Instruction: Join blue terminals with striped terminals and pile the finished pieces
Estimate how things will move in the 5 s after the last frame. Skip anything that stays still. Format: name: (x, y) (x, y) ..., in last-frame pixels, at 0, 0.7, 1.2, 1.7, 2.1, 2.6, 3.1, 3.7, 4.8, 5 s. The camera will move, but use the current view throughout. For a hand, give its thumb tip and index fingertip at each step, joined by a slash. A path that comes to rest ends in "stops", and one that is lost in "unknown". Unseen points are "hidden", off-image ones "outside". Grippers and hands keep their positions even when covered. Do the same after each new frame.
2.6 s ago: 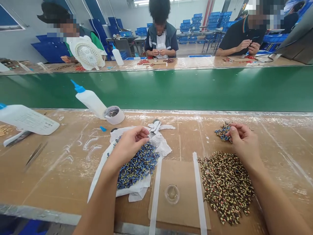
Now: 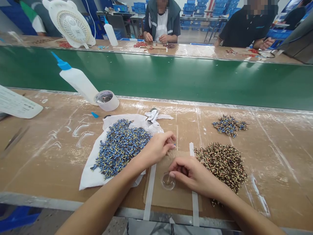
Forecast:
wooden toothpick: (169, 177) (168, 177) (168, 178) (168, 179) (170, 180) (192, 150) (189, 148) (188, 149) (181, 170) (173, 176)
blue terminal: (175, 144) (176, 145) (178, 147) (180, 148) (182, 150) (185, 154) (185, 153) (184, 153) (184, 154) (183, 151)
left hand: (173, 146)/(176, 144) (174, 146)/(177, 148) (177, 147)/(178, 149) (179, 147)/(182, 148) (182, 150)/(184, 149) (186, 156)/(189, 155) (186, 155)/(188, 155) (186, 156)/(186, 156) (184, 155)/(187, 157) (185, 154)/(187, 154)
right hand: (171, 175)/(172, 178) (171, 176)/(170, 179) (170, 178)/(171, 181) (170, 179)/(169, 180) (172, 177)/(172, 180) (199, 148)/(197, 146) (195, 146)/(194, 147) (193, 147)/(192, 149) (186, 168)/(184, 172) (177, 177)/(173, 180)

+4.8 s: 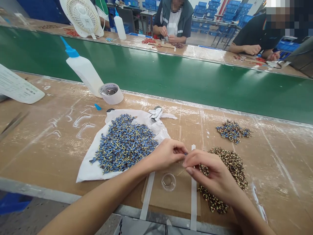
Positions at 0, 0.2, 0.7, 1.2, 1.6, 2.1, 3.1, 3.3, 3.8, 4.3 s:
wooden toothpick: (182, 171) (174, 177) (174, 167) (173, 163) (178, 162) (176, 151) (173, 181) stops
blue terminal: (186, 155) (186, 152) (184, 148) (179, 136) (180, 138) (178, 136) (179, 138) (181, 141) (183, 146) (183, 145)
brown and yellow striped terminal: hidden hidden hidden hidden hidden hidden hidden hidden (196, 148) (201, 144)
left hand: (187, 157)/(188, 159) (187, 155)/(189, 156) (186, 151)/(186, 151) (179, 138)/(180, 138) (181, 140)/(181, 140) (180, 138)/(180, 138) (179, 140)/(180, 141) (181, 143)/(183, 143) (184, 147)/(186, 146) (183, 147)/(185, 146)
right hand: (189, 170)/(187, 173) (179, 178)/(174, 181) (201, 151)/(197, 151) (175, 162)/(174, 163) (182, 161)/(183, 165) (182, 157)/(183, 160) (205, 149)/(203, 149) (199, 153)/(195, 152) (200, 151)/(197, 151) (204, 146)/(200, 144)

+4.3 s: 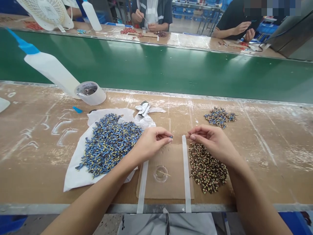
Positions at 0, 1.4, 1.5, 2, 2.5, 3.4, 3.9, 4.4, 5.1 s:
blue terminal: (172, 138) (176, 139) (177, 139) (175, 137) (175, 139) (174, 142) (173, 145) (176, 140) (174, 141)
brown and yellow striped terminal: (189, 134) (178, 136) (179, 136) (177, 137) (177, 138) (177, 140) (175, 143) (178, 138) (176, 139)
left hand: (172, 140)/(174, 139) (176, 141)/(174, 147) (176, 141)/(175, 146) (174, 139)/(174, 142) (175, 140)/(175, 142) (172, 140)/(171, 145) (169, 144)/(170, 150) (175, 143)/(176, 145) (173, 143)/(170, 149)
right hand: (191, 136)/(188, 135) (180, 139)/(178, 137) (180, 139)/(179, 137) (179, 139)/(180, 139) (179, 140)/(179, 140) (178, 144)/(179, 146) (177, 146)/(178, 149) (179, 140)/(180, 141) (177, 140)/(177, 143)

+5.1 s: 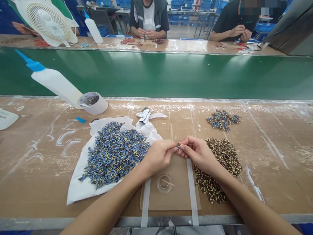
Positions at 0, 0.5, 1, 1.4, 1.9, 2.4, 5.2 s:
left hand: (175, 149)/(173, 155) (175, 150)/(176, 157) (178, 145)/(174, 158) (180, 149)/(175, 154) (177, 144)/(172, 155) (176, 147)/(171, 157) (167, 136)/(154, 139)
right hand: (179, 146)/(180, 149) (179, 147)/(181, 151) (184, 145)/(176, 140) (181, 144)/(179, 145) (181, 144)/(179, 144) (180, 147)/(180, 149) (195, 127)/(190, 126)

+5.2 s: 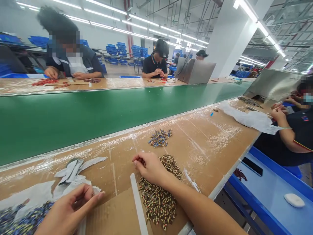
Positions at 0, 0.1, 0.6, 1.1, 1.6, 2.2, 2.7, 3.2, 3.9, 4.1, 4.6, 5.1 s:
wooden toothpick: outside outside outside outside outside outside outside outside (115, 218) (123, 194) (122, 198) (119, 203)
blue terminal: hidden hidden (105, 199) (116, 202) (116, 203) (115, 200) (114, 197) (115, 201) (120, 206) stops
left hand: (104, 192)/(88, 206) (107, 195)/(101, 197) (106, 200)/(109, 197) (115, 205)/(119, 200) (116, 206)/(118, 204) (114, 203)/(119, 201) (111, 199)/(119, 196) (114, 202)/(119, 200) (121, 207)/(125, 205) (125, 207)/(126, 206) stops
right hand: (136, 162)/(133, 164) (136, 164)/(132, 166) (135, 172)/(132, 175) (133, 175)/(131, 178) (131, 178)/(129, 182) outside outside outside (119, 208)/(117, 211) (129, 186)/(129, 185) (125, 192)/(125, 192) (123, 198)/(122, 202)

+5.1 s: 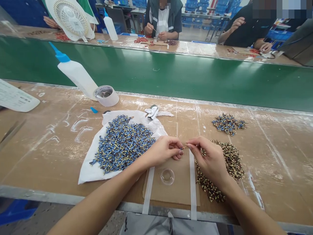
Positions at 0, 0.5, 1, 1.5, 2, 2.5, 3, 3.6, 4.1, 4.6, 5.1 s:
wooden toothpick: (185, 147) (186, 147) (169, 176) (169, 176) (169, 176) (169, 176) (169, 176) (169, 176) (169, 176) (169, 176) hidden
blue terminal: (182, 149) (183, 150) (182, 149) (181, 149) (181, 148) (182, 146) (181, 143) (179, 144) (177, 146) (176, 151) (177, 143)
brown and yellow striped terminal: hidden hidden hidden hidden (196, 147) (187, 143) (184, 141) (182, 142) (179, 145) (178, 149) (180, 141)
left hand: (185, 152)/(186, 153) (186, 153)/(185, 154) (183, 151)/(184, 151) (183, 151)/(184, 150) (183, 150)/(183, 149) (182, 149)/(186, 147) (182, 146)/(184, 146) (179, 144)/(181, 147) (174, 147)/(175, 151) (173, 152)/(173, 155) (176, 143)/(175, 150)
right hand: (190, 146)/(188, 147) (192, 146)/(189, 147) (174, 183)/(168, 180) (202, 147)/(200, 149) (199, 148)/(202, 151) (191, 146)/(186, 143) (186, 142)/(184, 142) (184, 144)/(181, 143) (182, 145)/(183, 153) (180, 149)/(183, 155) (181, 142)/(180, 146)

